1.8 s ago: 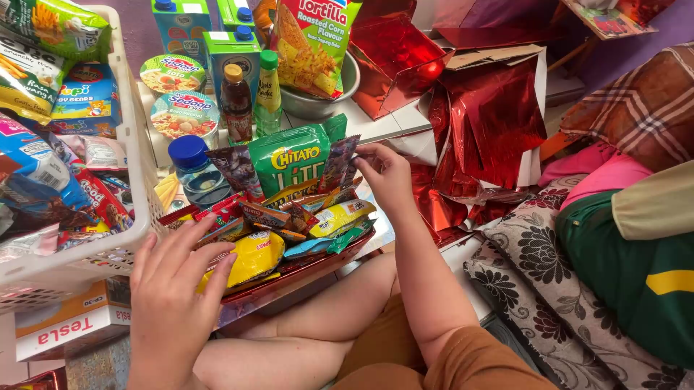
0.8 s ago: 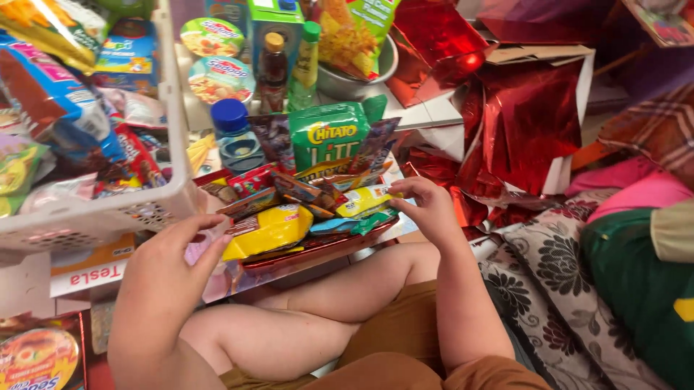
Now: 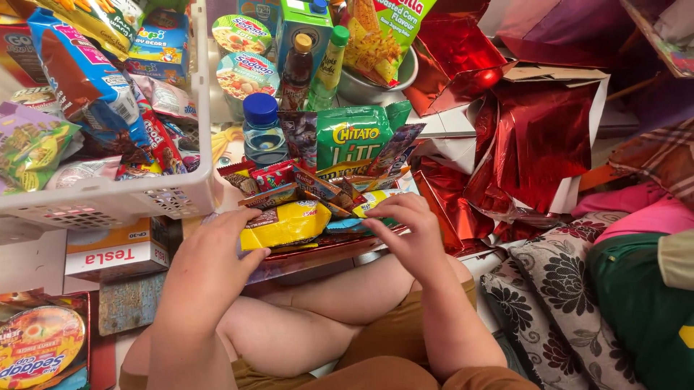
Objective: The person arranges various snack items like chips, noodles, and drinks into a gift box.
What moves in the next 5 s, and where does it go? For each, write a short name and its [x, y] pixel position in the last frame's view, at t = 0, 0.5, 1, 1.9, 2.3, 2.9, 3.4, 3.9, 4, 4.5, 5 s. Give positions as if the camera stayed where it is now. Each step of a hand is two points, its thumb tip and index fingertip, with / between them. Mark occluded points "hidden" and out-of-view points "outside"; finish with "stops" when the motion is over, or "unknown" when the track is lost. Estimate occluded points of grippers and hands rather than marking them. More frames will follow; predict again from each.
left hand: [259, 256]/[254, 213] [278, 254]/[275, 218] [276, 249]/[277, 217] [306, 250]/[308, 242] [275, 260]/[263, 262] [260, 259]/[258, 264] [259, 258]/[251, 259] [323, 256]/[324, 240] [322, 251]/[322, 239] [317, 251]/[318, 244] [320, 268]/[319, 263]
right hand: [366, 225]/[368, 216] [357, 212]/[362, 203] [359, 231]/[354, 222] [389, 227]/[391, 214] [406, 226]/[416, 206] [410, 220]/[409, 215] [420, 222]/[429, 207] [364, 240]/[368, 237] [363, 234]/[366, 234] [360, 237]/[362, 240] [370, 232]/[377, 222]

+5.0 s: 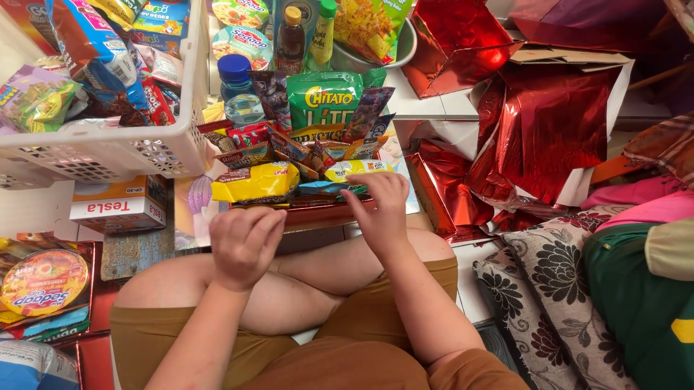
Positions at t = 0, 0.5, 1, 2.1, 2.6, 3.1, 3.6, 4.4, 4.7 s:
large yellow snack packet: [256, 182] [256, 182] [254, 178] [253, 179] [229, 175] stops
left hand: [286, 216]/[284, 209] [244, 200]/[211, 176] [250, 200]/[216, 170] [245, 195]/[221, 172] [248, 147]/[244, 127] [276, 128]/[284, 114] [279, 130]/[289, 118] [312, 125]/[300, 126] [297, 130]/[300, 138]
right hand: [340, 190]/[346, 179] [379, 179]/[379, 177] [375, 178]/[369, 160] [393, 140]/[393, 130] [384, 144]/[385, 132] [394, 138]/[394, 126] [358, 160]/[356, 155] stops

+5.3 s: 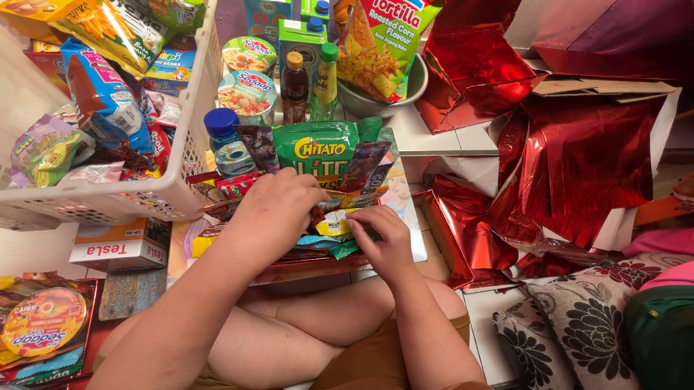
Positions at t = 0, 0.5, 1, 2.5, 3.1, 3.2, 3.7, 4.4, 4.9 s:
large yellow snack packet: [205, 243] [205, 243] [255, 232] [256, 229] [248, 226] [250, 228] [264, 220] [258, 236] [258, 236]
left hand: [309, 208]/[319, 201] [315, 210]/[316, 200] [263, 246]/[262, 237] [264, 251]/[264, 233] [255, 249]/[257, 230] [259, 251]/[258, 223] [275, 234]/[278, 232] [259, 197]/[263, 183] [234, 184]/[236, 174]
right hand: [351, 220]/[347, 217] [351, 219]/[349, 215] [368, 227]/[364, 221] [343, 247]/[343, 245] [339, 236]/[338, 235] [342, 238]/[338, 233] [323, 238]/[327, 233] [334, 205]/[327, 189] [335, 192]/[327, 179]

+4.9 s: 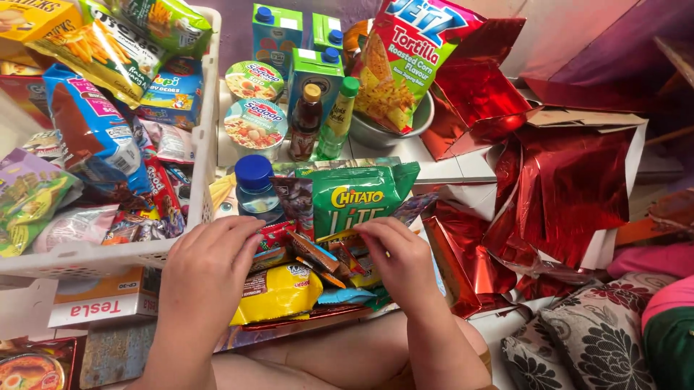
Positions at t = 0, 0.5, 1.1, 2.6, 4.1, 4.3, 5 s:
dark purple snack sachet: [413, 208] [403, 210] [403, 213] [397, 217] stops
left hand: [256, 241]/[256, 228] [301, 255]/[284, 209] [279, 255]/[268, 210] [241, 247]/[245, 233] [289, 272]/[300, 243] [290, 273]/[300, 243] [283, 266]/[283, 260]
right hand: [365, 239]/[359, 227] [404, 219]/[435, 188] [400, 225]/[440, 176] [365, 243]/[357, 234] [349, 280]/[350, 259] [348, 277]/[348, 259] [367, 290]/[360, 283]

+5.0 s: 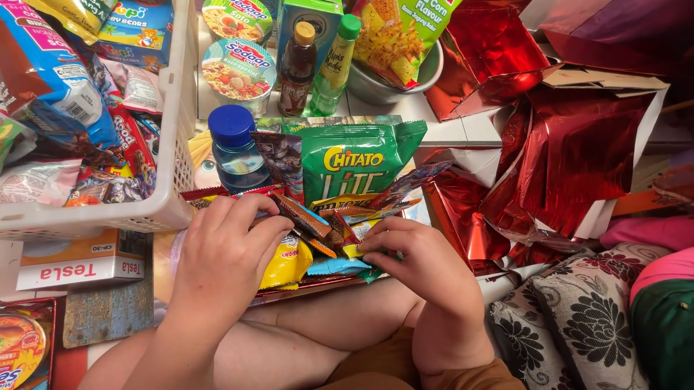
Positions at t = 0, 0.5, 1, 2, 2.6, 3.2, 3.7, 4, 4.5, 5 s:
left hand: [281, 232]/[281, 224] [234, 234]/[232, 222] [221, 236]/[222, 229] [282, 238]/[289, 225] [292, 238]/[298, 211] [315, 237]/[322, 205] [317, 239]/[316, 203] stops
right hand: [370, 260]/[363, 252] [371, 256]/[370, 250] [375, 258]/[372, 251] [364, 252]/[364, 247] [376, 221]/[374, 204] [439, 191]/[479, 170] [442, 182]/[454, 159] [425, 182]/[431, 157] [426, 208]/[426, 202] [380, 221]/[380, 212]

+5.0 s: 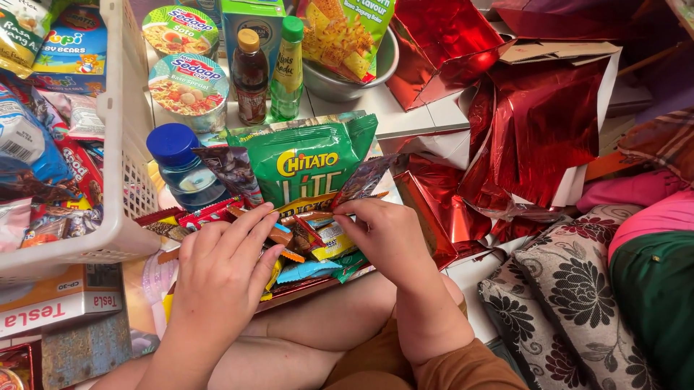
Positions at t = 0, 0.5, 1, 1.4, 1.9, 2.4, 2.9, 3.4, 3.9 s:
brown and blue wafer bar: [278, 231] [278, 231] [278, 231] [278, 231] [278, 231] [278, 231] [263, 230] stops
large yellow snack packet: [270, 276] [270, 276] [270, 276] [270, 276] [270, 276] [270, 276] [270, 276] [249, 275] [257, 276]
left hand: [277, 250]/[269, 213] [226, 223]/[195, 168] [216, 225]/[223, 158] [182, 227]/[183, 210] [190, 227]/[190, 214] [181, 258]/[187, 249] [245, 261]/[244, 241] [246, 277]/[244, 264] [262, 271]/[258, 245]
right hand: [342, 221]/[341, 213] [356, 215]/[353, 204] [347, 222]/[346, 212] [348, 224]/[346, 214] [345, 225]/[343, 213] [338, 236]/[334, 217] [314, 251]/[317, 237] [350, 269]/[342, 255] [373, 221]/[373, 210]

